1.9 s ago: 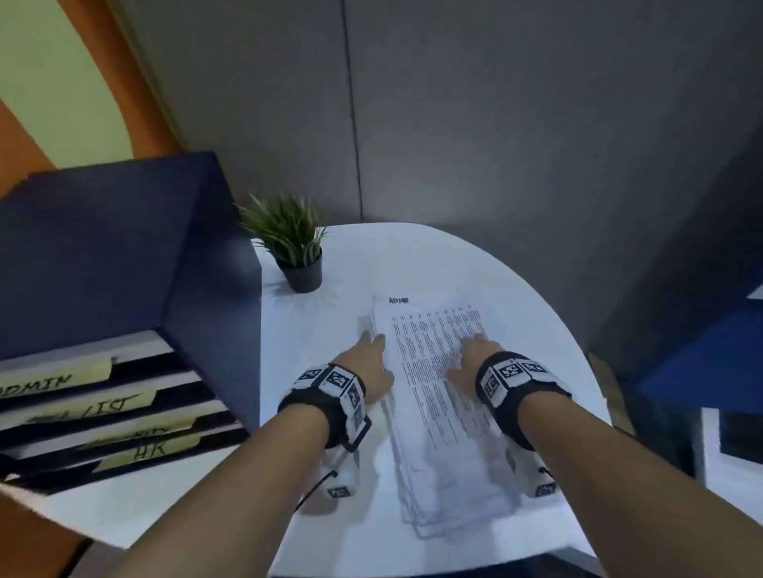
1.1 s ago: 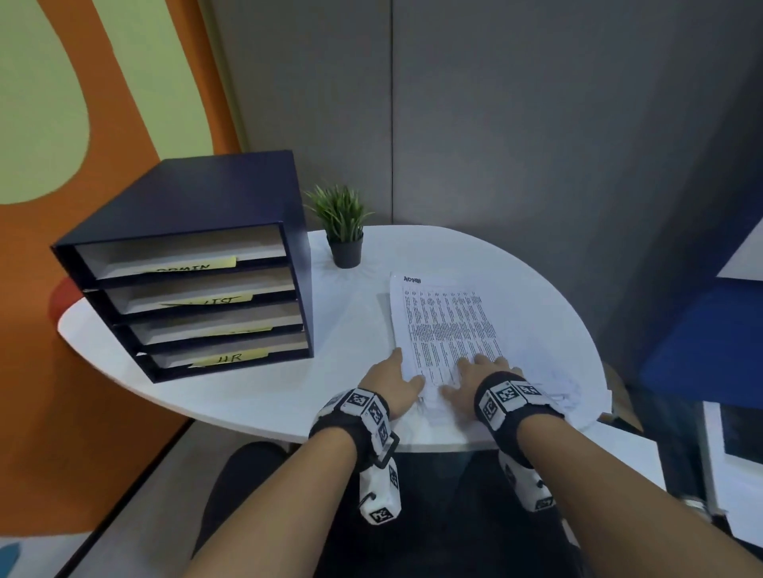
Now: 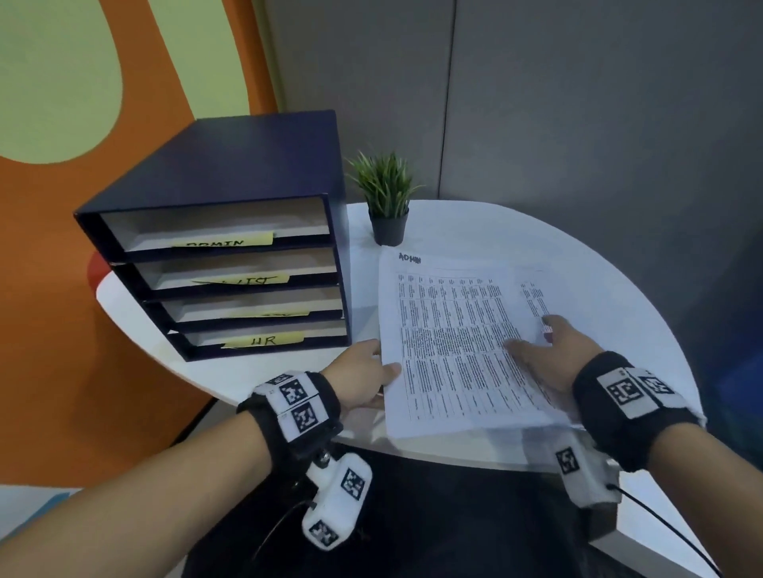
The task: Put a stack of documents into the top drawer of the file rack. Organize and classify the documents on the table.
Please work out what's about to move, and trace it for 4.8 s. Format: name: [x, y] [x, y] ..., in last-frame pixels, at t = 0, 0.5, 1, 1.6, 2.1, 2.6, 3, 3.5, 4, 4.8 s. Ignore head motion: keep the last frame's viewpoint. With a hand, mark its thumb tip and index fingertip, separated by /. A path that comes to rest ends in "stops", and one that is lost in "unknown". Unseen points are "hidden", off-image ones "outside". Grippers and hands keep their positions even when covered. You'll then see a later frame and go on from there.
printed sheets marked ADMIN: [460, 343] [425, 358] [239, 369] [188, 319] [193, 233] hidden hidden hidden hidden hidden
large loose pile of printed documents: [554, 328] [554, 328] [554, 328] [554, 328] [554, 328] [554, 328] [554, 328] [554, 328] [532, 352] [524, 351]
left hand: [397, 366]/[406, 359] [320, 377]/[346, 372] [97, 391]/[141, 411] [54, 340]/[70, 356] [78, 238]/[109, 262] [125, 231]/[134, 234] [413, 259]/[420, 253] [497, 333]/[464, 331] [482, 332]/[459, 327] [452, 345]/[458, 335]

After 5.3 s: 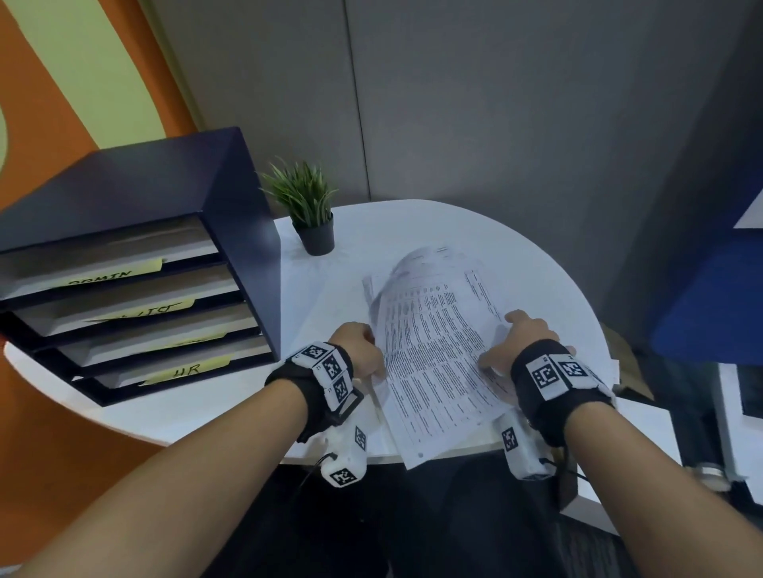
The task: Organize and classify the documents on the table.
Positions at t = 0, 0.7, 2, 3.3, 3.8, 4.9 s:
large loose pile of printed documents: [439, 352] [427, 339] [417, 336] [424, 341] [427, 337] [424, 332]
left hand: [384, 378]/[383, 359] [394, 351]/[397, 322] [380, 269]/[373, 266] [380, 300]/[370, 274] [384, 298]/[370, 289] [387, 269]/[388, 273]
right hand: [482, 361]/[507, 322] [441, 297]/[429, 300] [420, 303]/[429, 303] [447, 315]/[430, 317] [445, 316]/[430, 315] [448, 304]/[425, 293]

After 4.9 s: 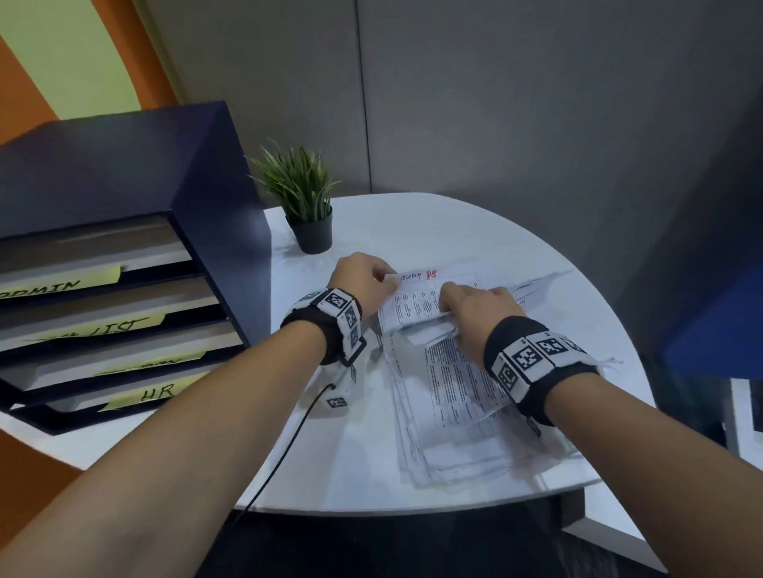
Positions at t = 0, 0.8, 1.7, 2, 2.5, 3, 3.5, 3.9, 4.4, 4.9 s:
large loose pile of printed documents: [455, 375] [458, 384] [462, 387] [462, 388] [466, 392] [478, 405] [481, 401] [495, 407] [492, 406] [502, 410]
left hand: [396, 277]/[396, 281] [395, 310]/[370, 316] [385, 294]/[383, 295] [379, 290]/[379, 292] [393, 286]/[381, 304] [394, 305]/[383, 294] [397, 275]/[401, 283] [435, 348]/[415, 341] [411, 330]/[392, 300] [400, 296]/[403, 304]
right hand: [468, 322]/[441, 309] [481, 349]/[450, 330] [456, 329]/[419, 271] [473, 350]/[443, 327] [462, 343]/[445, 328] [457, 349]/[453, 333] [472, 337]/[451, 303] [492, 351]/[460, 323] [509, 329]/[485, 325] [497, 336]/[481, 329]

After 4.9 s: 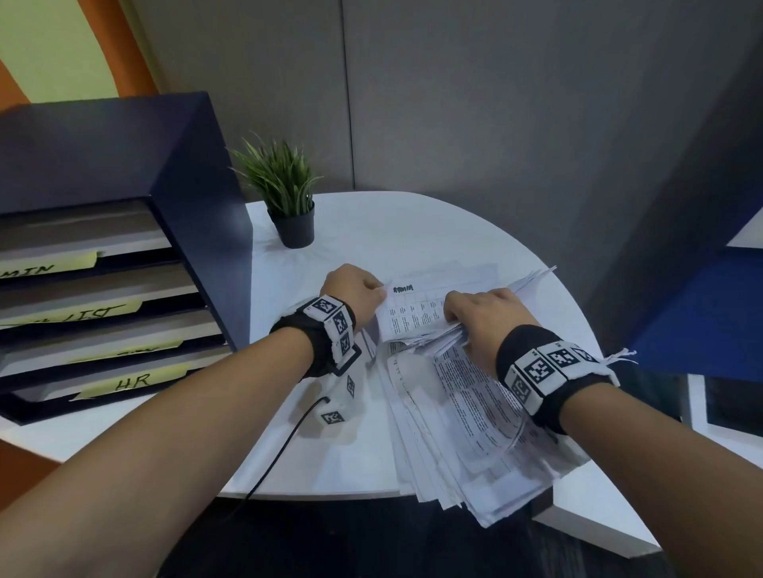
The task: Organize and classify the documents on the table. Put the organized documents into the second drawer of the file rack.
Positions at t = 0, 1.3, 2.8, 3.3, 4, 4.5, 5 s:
printed sheets marked ADMIN: [423, 315] [337, 158] [269, 282] outside outside outside [8, 233]
large loose pile of printed documents: [471, 396] [458, 402] [310, 528] stops
left hand: [379, 289]/[382, 297] [217, 76]/[226, 63] [123, 251]/[162, 249] outside outside outside outside
right hand: [470, 328]/[455, 322] [464, 325]/[441, 322] [325, 246]/[319, 247] [156, 437]/[104, 495] [15, 237]/[48, 255] outside/[99, 228] [76, 242]/[85, 247]

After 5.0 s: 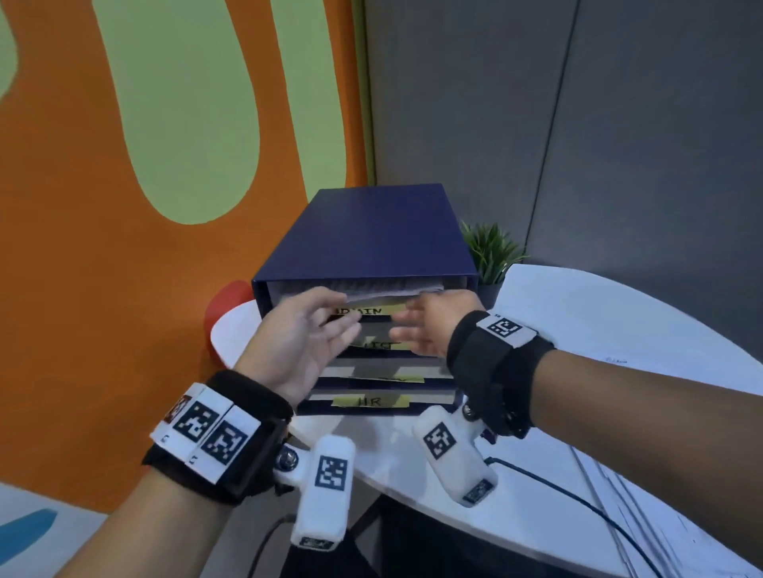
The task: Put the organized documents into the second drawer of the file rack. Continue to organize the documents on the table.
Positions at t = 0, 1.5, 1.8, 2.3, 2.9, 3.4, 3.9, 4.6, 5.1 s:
printed sheets marked ADMIN: hidden hidden hidden hidden hidden hidden hidden [579, 393] [595, 296]
large loose pile of printed documents: [668, 489] [705, 491] [700, 486] [692, 486] [702, 489] [726, 503] [730, 523] [745, 515] [669, 433]
left hand: [344, 297]/[346, 290] [566, 384]/[517, 375] [598, 397]/[574, 393] [587, 405]/[589, 401] [576, 375]/[572, 375] [571, 385]/[556, 376] [620, 432]/[626, 436] [563, 392]/[540, 395] [548, 290]/[547, 302]
right hand: [418, 300]/[405, 300] [715, 472]/[749, 441] [685, 474]/[749, 458] [676, 468]/[728, 423] [635, 429]/[639, 378] [623, 437]/[634, 340] [647, 437]/[681, 410] [636, 444]/[592, 393] [621, 445]/[584, 386]

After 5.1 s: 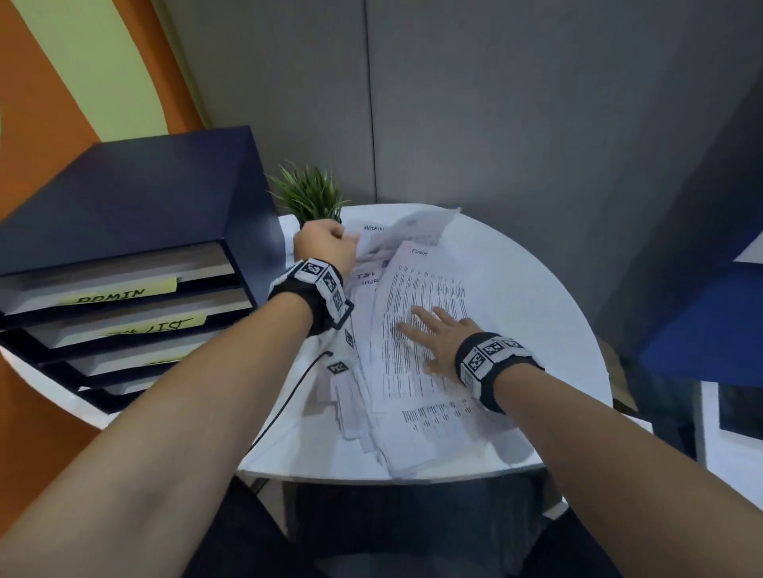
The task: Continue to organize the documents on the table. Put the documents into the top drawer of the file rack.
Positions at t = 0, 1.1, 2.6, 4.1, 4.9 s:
printed sheets marked ADMIN: [391, 236] [344, 191] [77, 436] hidden hidden
large loose pile of printed documents: [423, 358] [402, 364] [402, 364] [402, 364] [418, 361]
left hand: [349, 236]/[349, 249] [256, 104]/[261, 132] outside [184, 277]/[213, 277] [348, 315]/[306, 309]
right hand: [427, 366]/[399, 320] [392, 230]/[424, 205] [134, 423]/[143, 427] [243, 289]/[249, 281] [449, 374]/[491, 363]

